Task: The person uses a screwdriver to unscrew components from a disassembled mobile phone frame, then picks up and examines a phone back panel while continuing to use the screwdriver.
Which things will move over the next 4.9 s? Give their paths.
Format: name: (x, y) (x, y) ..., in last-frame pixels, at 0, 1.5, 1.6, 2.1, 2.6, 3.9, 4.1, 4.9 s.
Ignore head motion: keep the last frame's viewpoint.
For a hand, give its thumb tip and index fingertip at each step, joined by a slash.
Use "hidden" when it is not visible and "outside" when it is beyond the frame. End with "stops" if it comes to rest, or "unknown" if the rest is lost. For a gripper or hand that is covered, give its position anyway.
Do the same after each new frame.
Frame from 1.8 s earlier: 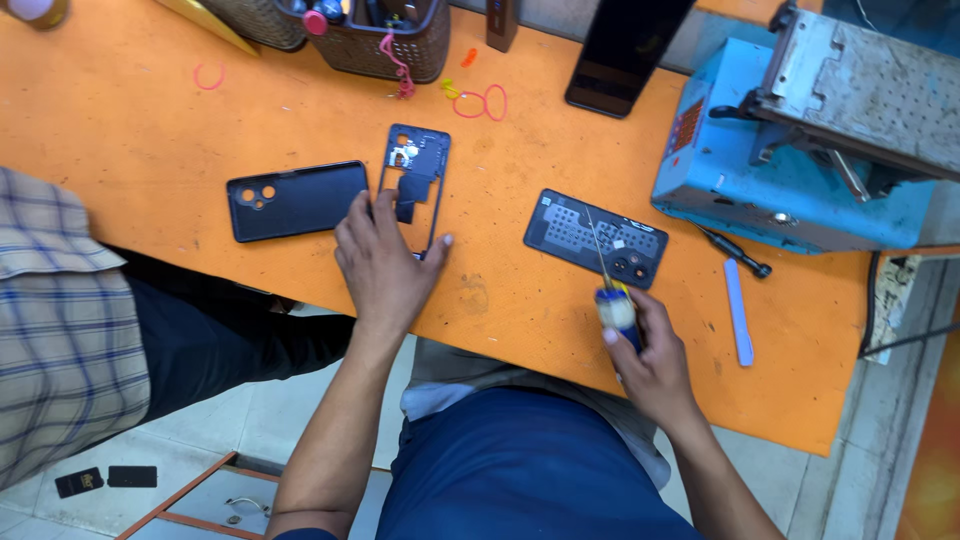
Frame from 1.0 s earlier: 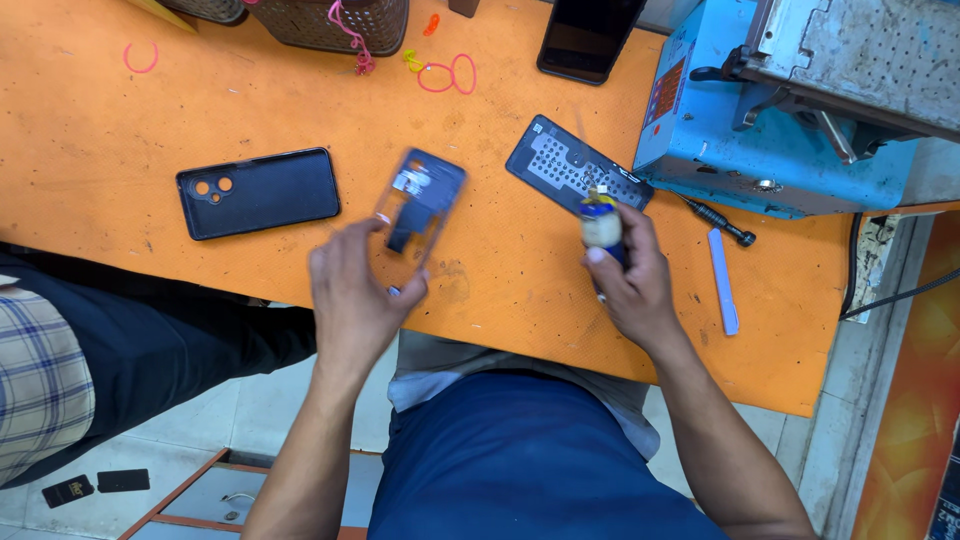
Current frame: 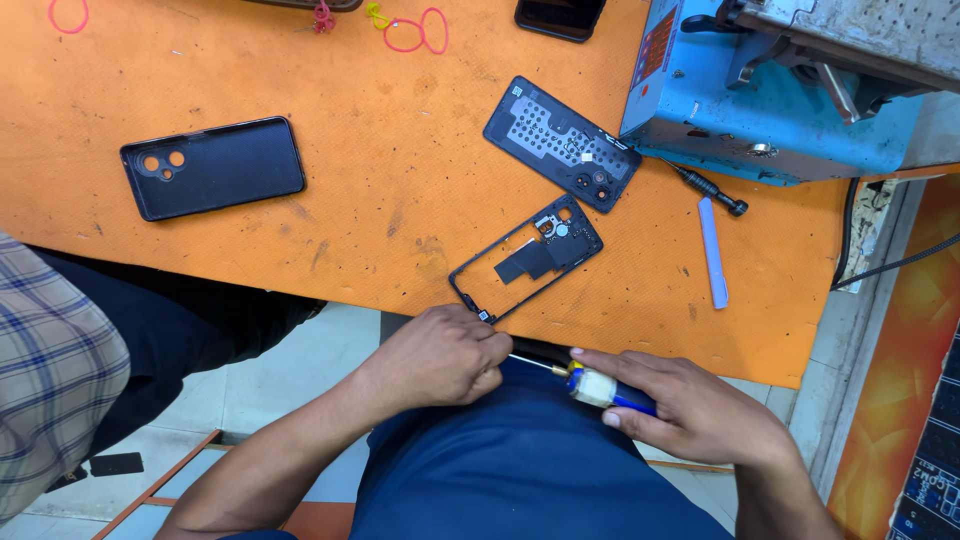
blue and white electric screwdriver: (595, 388) (628, 313) (620, 315) (620, 311) (613, 315) (601, 322) (601, 323) (591, 328)
left hand: (494, 370)/(480, 358) (536, 323)/(525, 247) (535, 323)/(524, 246) (535, 324)/(518, 245) (535, 325)/(517, 244) (535, 324)/(516, 244) (535, 323)/(517, 244) (527, 331)/(516, 247)
right hand: (607, 422)/(570, 351) (625, 337)/(633, 280) (623, 340)/(626, 284) (620, 336)/(624, 282) (616, 340)/(614, 286) (606, 345)/(600, 293) (607, 346)/(600, 294) (597, 352)/(588, 299)

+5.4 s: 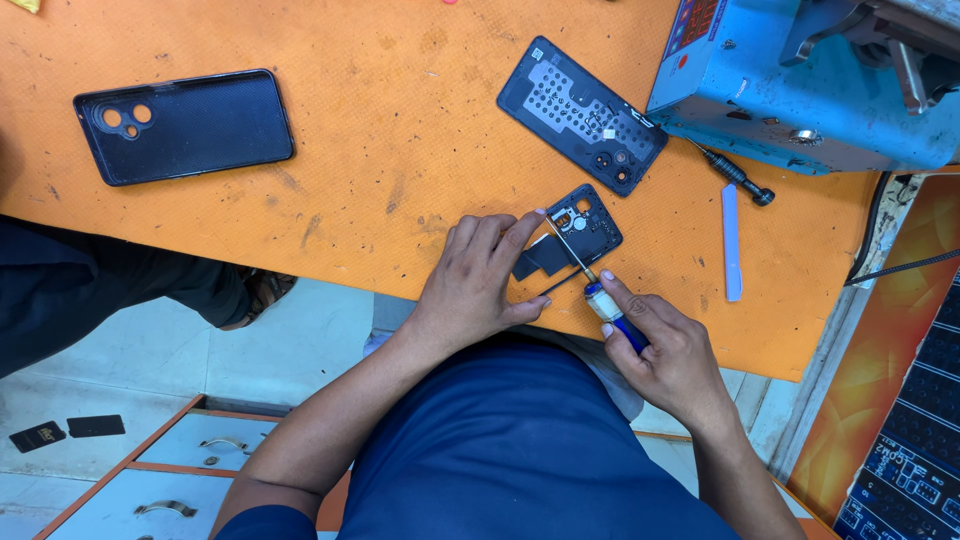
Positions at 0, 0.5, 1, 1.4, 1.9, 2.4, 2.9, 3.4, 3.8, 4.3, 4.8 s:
blue and white electric screwdriver: (605, 305) (601, 308) (595, 311) (593, 312) (609, 303) (597, 316) (586, 322) (578, 327) (574, 330) stops
left hand: (540, 305)/(537, 211) (540, 307)/(533, 219) (539, 306)/(519, 248) (542, 305)/(518, 258) (548, 305)/(529, 256) (527, 319)/(499, 235) (526, 316)/(499, 236) (524, 316)/(495, 240) (524, 316)/(496, 243) (523, 314)/(493, 249) (525, 314)/(492, 251)
right hand: (609, 329)/(604, 276) (604, 333)/(600, 278) (598, 335)/(594, 282) (598, 337)/(592, 284) (611, 327)/(612, 273) (599, 341)/(599, 284) (587, 348)/(584, 291) (581, 354)/(575, 296) (577, 355)/(567, 298) stops

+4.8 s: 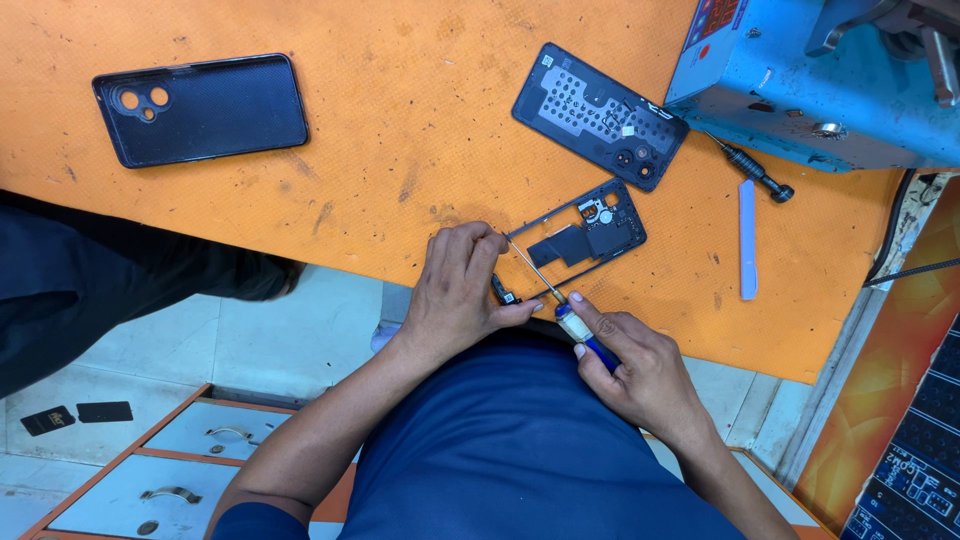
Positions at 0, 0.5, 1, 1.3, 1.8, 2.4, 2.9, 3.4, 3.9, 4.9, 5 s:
blue and white electric screwdriver: (574, 326) (570, 327) (567, 328) (564, 332) (588, 328) (617, 377) (765, 386) (575, 294) (571, 286) (562, 290) (563, 290)
left hand: (533, 309)/(502, 243) (531, 307)/(499, 245) (529, 307)/(499, 247) (528, 308)/(496, 245) (523, 287)/(499, 235) (533, 361)/(520, 344) (466, 333)/(453, 333) (509, 282)/(478, 200) (515, 275)/(482, 193) stops
right hand: (579, 350)/(572, 296) (575, 353)/(567, 296) (575, 356)/(566, 296) (572, 357)/(559, 299) (594, 354)/(585, 295) (630, 404)/(603, 341) (768, 413)/(765, 341) (582, 322)/(576, 265) (576, 316)/(571, 256) (569, 316)/(558, 261) (570, 316)/(559, 261)

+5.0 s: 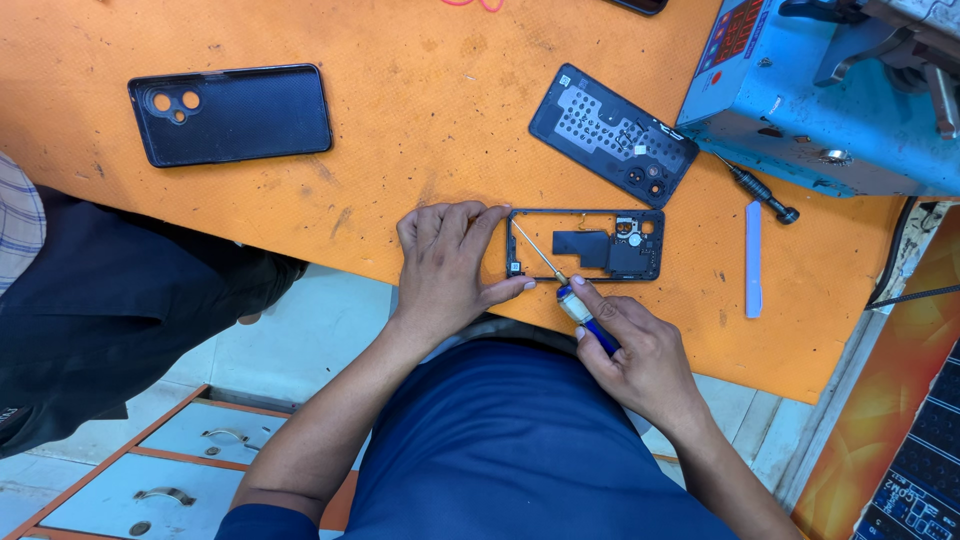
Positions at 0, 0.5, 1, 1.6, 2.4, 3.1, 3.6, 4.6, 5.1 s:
blue and white electric screwdriver: (576, 307) (580, 309) (594, 298) (592, 297) (588, 304) (589, 309) (588, 314) (584, 321) (587, 325)
left hand: (530, 293)/(502, 210) (524, 288)/(504, 209) (521, 279)/(506, 215) (522, 281)/(507, 217) (521, 281)/(508, 214) (522, 279)/(505, 224) (521, 278)/(504, 234) (519, 281)/(499, 246) (512, 286)/(499, 253)
right hand: (582, 333)/(573, 279) (588, 336)/(577, 279) (596, 322)/(593, 269) (595, 321)/(589, 267) (594, 331)/(582, 274) (597, 337)/(583, 282) (597, 340)/(579, 286) (592, 350)/(576, 297) (596, 353)/(579, 301)

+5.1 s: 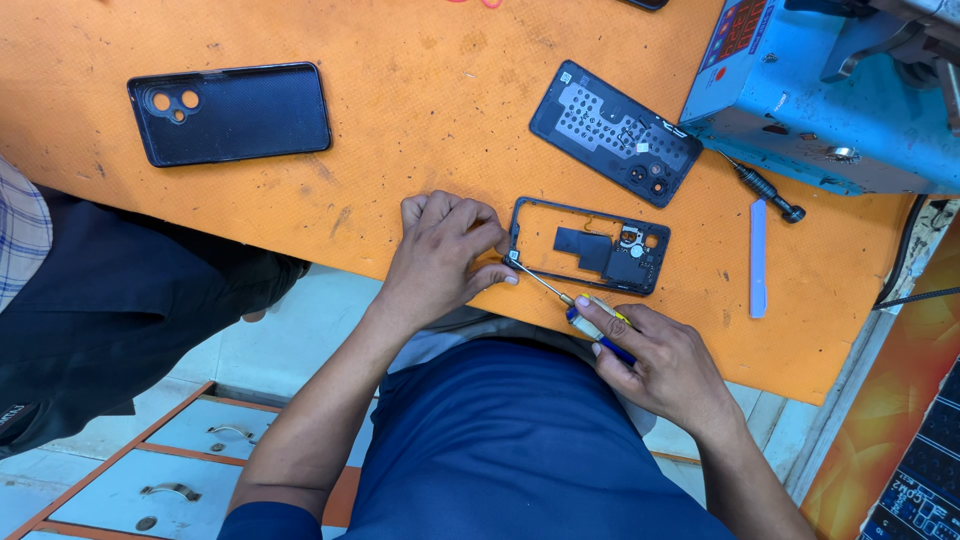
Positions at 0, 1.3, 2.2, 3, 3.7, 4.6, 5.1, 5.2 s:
black phone mid-frame: (588, 246) (586, 249) (599, 250) (599, 250) (577, 247) (584, 265) stops
blue and white electric screwdriver: (588, 324) (595, 329) (619, 386) (735, 305) (646, 309) (685, 308) stops
left hand: (513, 285)/(500, 252) (514, 275)/(496, 251) (522, 367)/(507, 359) (489, 336)/(490, 326) (587, 303)/(568, 231) (563, 319)/(587, 245) stops
right hand: (597, 352)/(580, 300) (609, 355)/(586, 306) (640, 414)/(603, 353) (710, 326)/(737, 271) (635, 325)/(642, 284) (680, 334)/(694, 280) stops

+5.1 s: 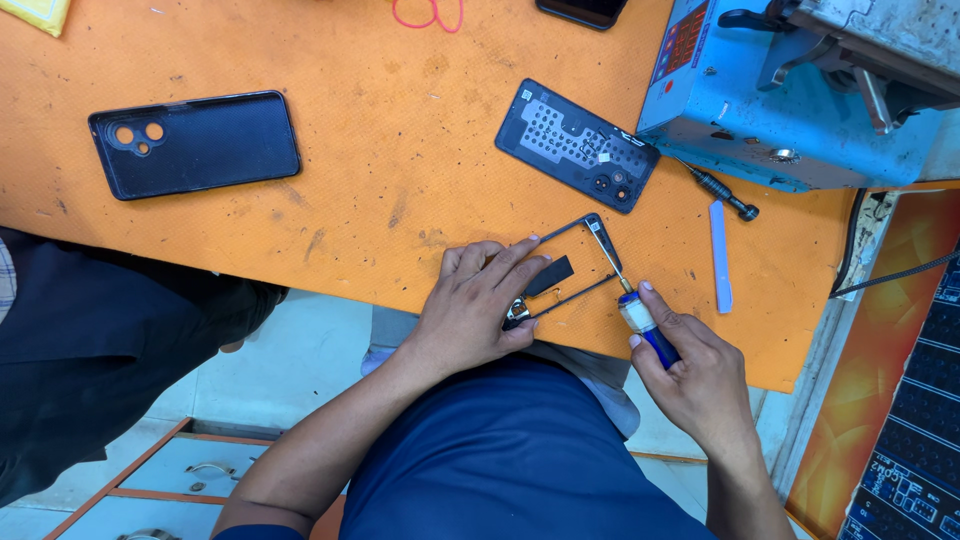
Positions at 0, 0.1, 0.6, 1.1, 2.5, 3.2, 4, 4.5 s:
blue and white electric screwdriver: (639, 315) (638, 315) (628, 317) (620, 320) (605, 318) (592, 325) (585, 327) (583, 327)
left hand: (526, 330)/(541, 260) (526, 330)/(542, 260) (525, 330)/(542, 258) (527, 329)/(544, 261) (528, 322)/(498, 257) (522, 324)/(498, 266) stops
right hand: (636, 339)/(644, 289) (636, 338)/(643, 287) (625, 339)/(631, 289) (620, 342)/(623, 294) (606, 340)/(608, 288) (593, 348)/(589, 297) (585, 351)/(582, 297) (584, 351)/(579, 297)

